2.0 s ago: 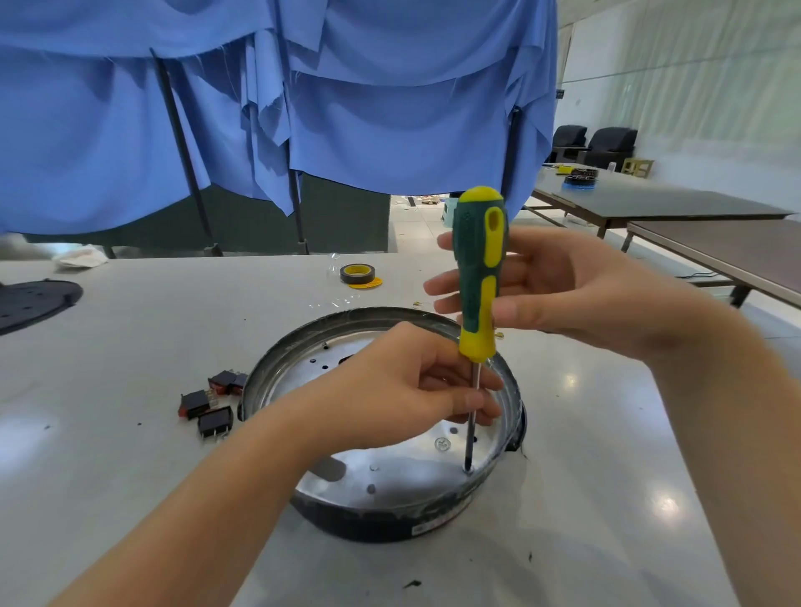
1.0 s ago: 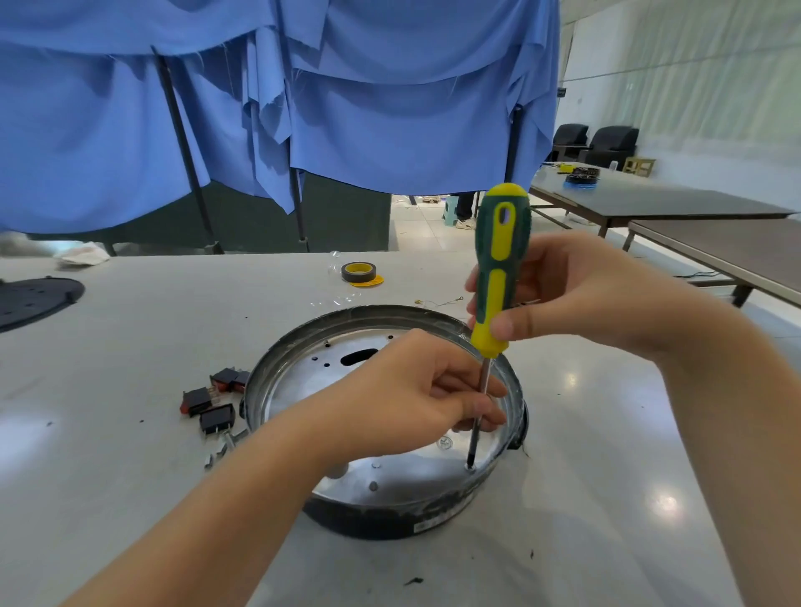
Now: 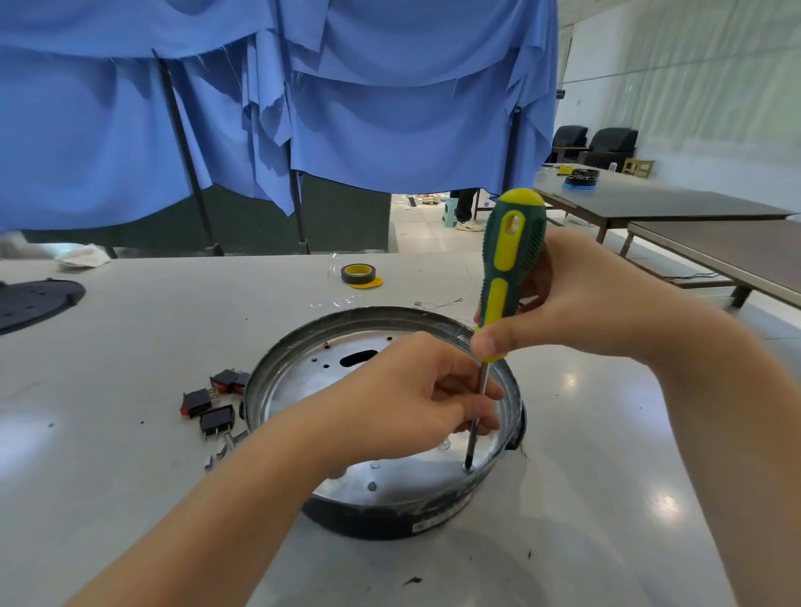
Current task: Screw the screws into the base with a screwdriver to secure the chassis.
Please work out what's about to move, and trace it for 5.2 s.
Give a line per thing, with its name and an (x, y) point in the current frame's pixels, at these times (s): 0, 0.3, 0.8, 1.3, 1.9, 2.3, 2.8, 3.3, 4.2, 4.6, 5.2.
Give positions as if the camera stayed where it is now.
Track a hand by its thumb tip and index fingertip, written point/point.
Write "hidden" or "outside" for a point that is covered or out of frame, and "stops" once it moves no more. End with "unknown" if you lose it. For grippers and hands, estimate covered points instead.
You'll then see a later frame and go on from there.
green and yellow screwdriver: (498, 308) (506, 309) (499, 309) (485, 307) (486, 309) (542, 241) (548, 378) (541, 382) (524, 392) stops
round black base with metal plate: (383, 423) (383, 423) (383, 423) (383, 423) (383, 423) (383, 423) (383, 419) (386, 418) (393, 400) (367, 414) (375, 409)
left hand: (488, 405)/(504, 404) (493, 413)/(494, 408) (487, 408)/(490, 405) (496, 413)/(490, 411) (487, 405)/(480, 417) (480, 408)/(465, 385) (450, 451)/(430, 367) (443, 433)/(428, 366) (276, 385)/(276, 350) (237, 393)/(267, 392) (260, 407)/(275, 401)
right hand: (472, 349)/(484, 303) (504, 340)/(454, 284) (474, 347)/(475, 288) (492, 340)/(454, 283) (476, 344)/(458, 279) (527, 219)/(525, 202) (507, 361)/(526, 361) (492, 327)/(517, 338) (476, 326)/(484, 327) (339, 518)/(372, 469) (355, 486)/(370, 487)

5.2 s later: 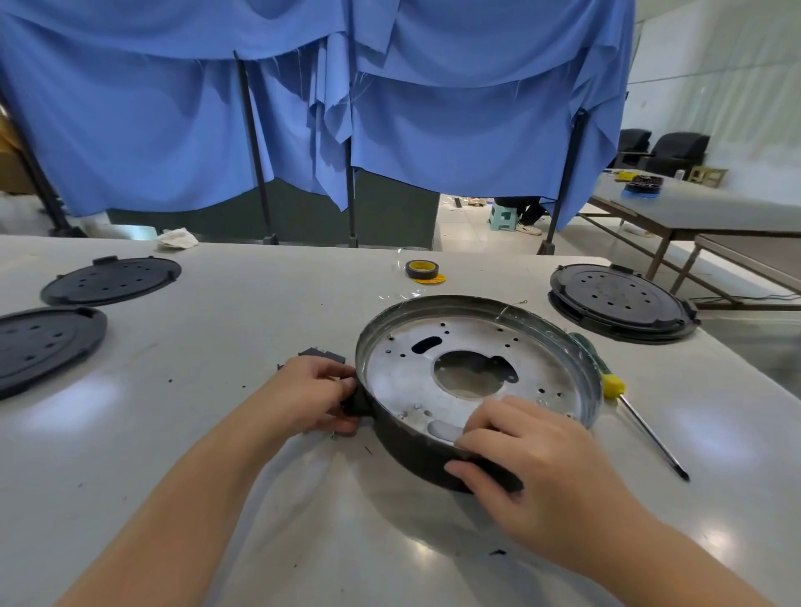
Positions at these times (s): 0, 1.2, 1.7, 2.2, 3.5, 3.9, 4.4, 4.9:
round black base with metal plate: (476, 390) (478, 386) (478, 385) (479, 386) (479, 386) (478, 388) (474, 373) (484, 317)
long silver screw: hidden hidden (337, 386) (444, 452) hidden hidden hidden hidden
short silver fastener: hidden hidden (305, 425) hidden hidden hidden hidden (402, 352)
left hand: (349, 383)/(360, 380) (340, 425)/(327, 430) (328, 363)/(334, 364) (445, 419)/(450, 419) (316, 423)/(309, 420) (320, 425)/(327, 424) (369, 421)/(382, 417) (407, 359)/(407, 355)
right hand: (453, 459)/(462, 463) (456, 453)/(470, 458) (454, 454)/(458, 444) (443, 454)/(444, 442) (491, 424)/(473, 435) (437, 469)/(459, 453) (445, 418)/(479, 430) (479, 287)/(490, 301)

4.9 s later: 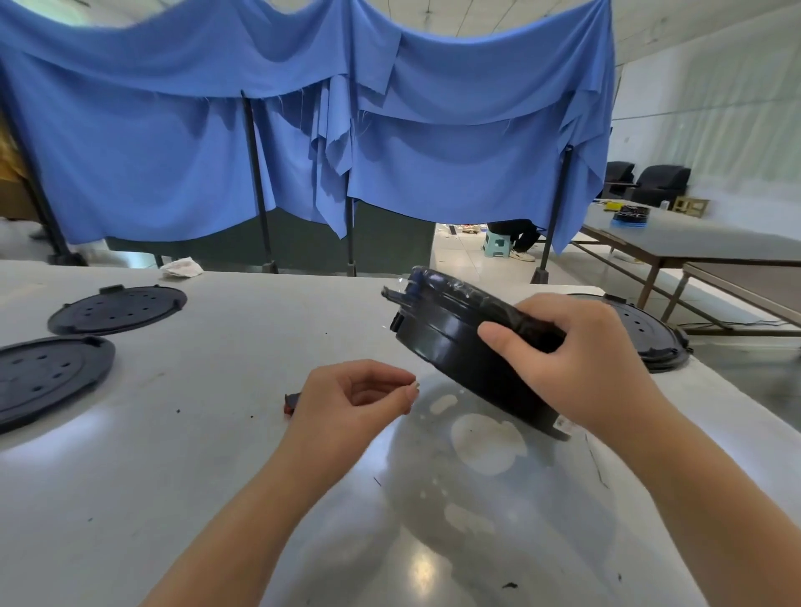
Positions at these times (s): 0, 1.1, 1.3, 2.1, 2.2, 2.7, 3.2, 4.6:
round black base with metal plate: (491, 350) (490, 348) (488, 351) (481, 356) (482, 355) (480, 354) (483, 360) (521, 421)
short silver fastener: (414, 384) (428, 363) (432, 366) hidden hidden hidden hidden hidden
left hand: (417, 391)/(417, 387) (424, 371)/(430, 361) (427, 375)/(432, 366) (404, 368)/(395, 371) (401, 366)/(392, 373) (420, 376)/(427, 375) (406, 380)/(430, 387) (441, 404)/(448, 474)
right hand: (486, 323)/(495, 335) (486, 301)/(499, 316) (483, 308)/(496, 316) (472, 325)/(472, 334) (473, 322)/(474, 329) (471, 323)/(471, 330) (471, 335)/(477, 340) (433, 396)/(426, 412)

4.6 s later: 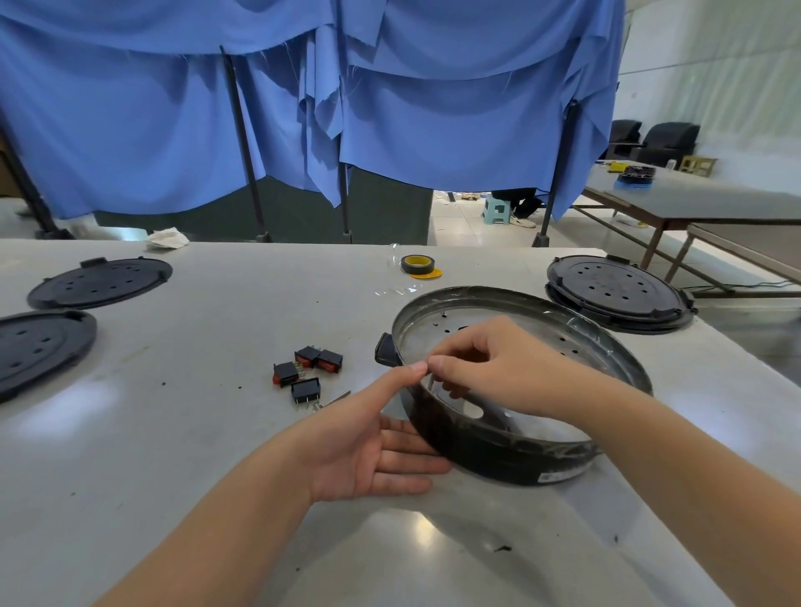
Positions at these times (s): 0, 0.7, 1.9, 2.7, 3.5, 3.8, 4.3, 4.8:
right hand: (424, 362)/(418, 379) (422, 381)/(412, 389) (428, 371)/(437, 382) (432, 379)/(422, 383) (433, 377)/(426, 385) (425, 376)/(427, 384) (428, 376)/(427, 384) (551, 298)/(540, 301)

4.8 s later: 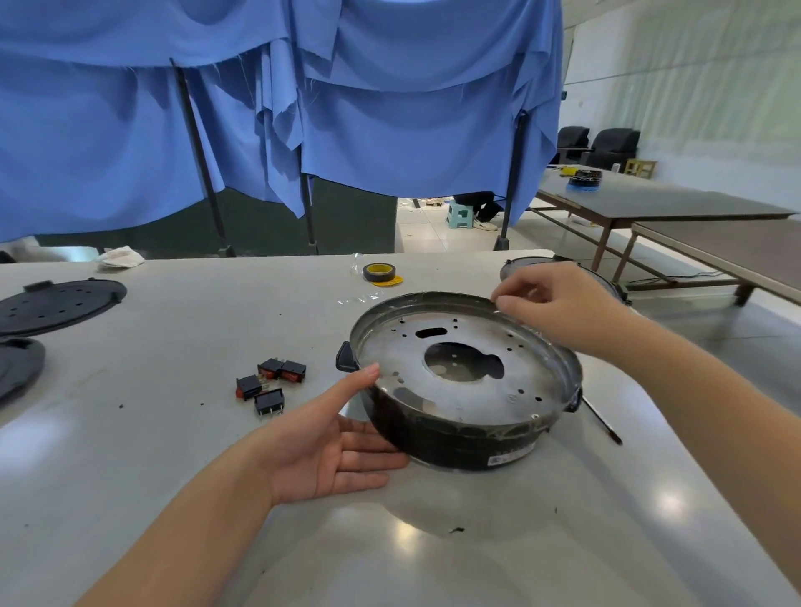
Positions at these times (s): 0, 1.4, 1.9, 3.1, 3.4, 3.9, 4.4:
green and yellow screwdriver: (598, 419) (522, 294) (439, 313) (402, 298) (407, 296) (399, 296) (411, 297)
round black base with metal plate: (463, 378) (467, 395) (468, 408) stops
left hand: (384, 374)/(400, 438) (391, 408)/(388, 472) (415, 434)/(396, 498) (402, 416)/(365, 482) (403, 415)/(365, 483) (403, 415)/(361, 477) (388, 380)/(388, 377)
right hand: (495, 299)/(486, 303) (506, 278)/(504, 294) (423, 303)/(426, 303) (393, 318)/(386, 310) (398, 317)/(388, 307) (390, 335)/(386, 320) (372, 340)/(390, 326)

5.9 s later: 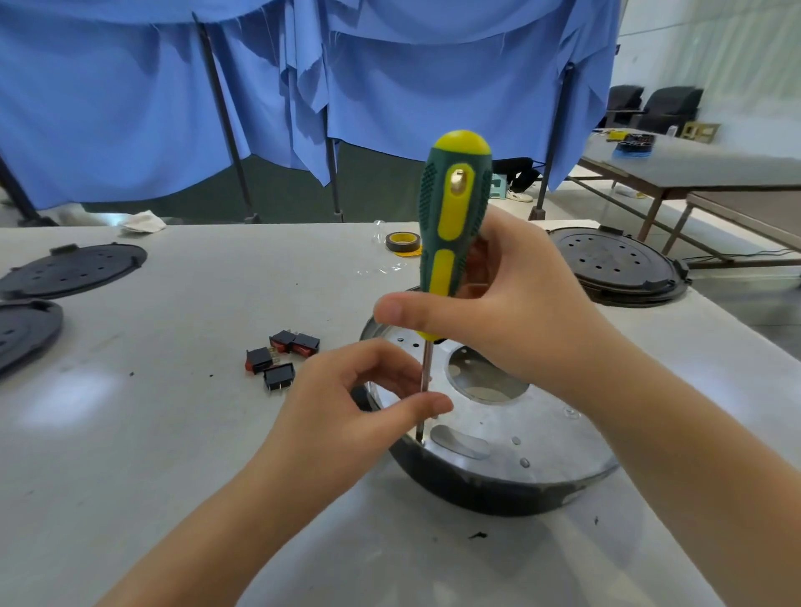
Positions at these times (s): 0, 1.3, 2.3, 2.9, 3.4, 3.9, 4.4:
green and yellow screwdriver: (442, 269) (457, 276) (437, 273) (427, 272) (442, 273) (428, 274) (426, 274)
left hand: (456, 403)/(440, 381) (438, 394)/(458, 380) (426, 386)/(454, 377) (438, 386)/(455, 376) (470, 405)/(450, 377) (431, 379)/(460, 356) (444, 384)/(460, 366)
right hand: (372, 311)/(432, 272) (418, 282)/(390, 221) (443, 311)/(400, 254) (401, 304)/(403, 242) (393, 328)/(421, 278) (431, 309)/(398, 248) (401, 305)/(389, 248)

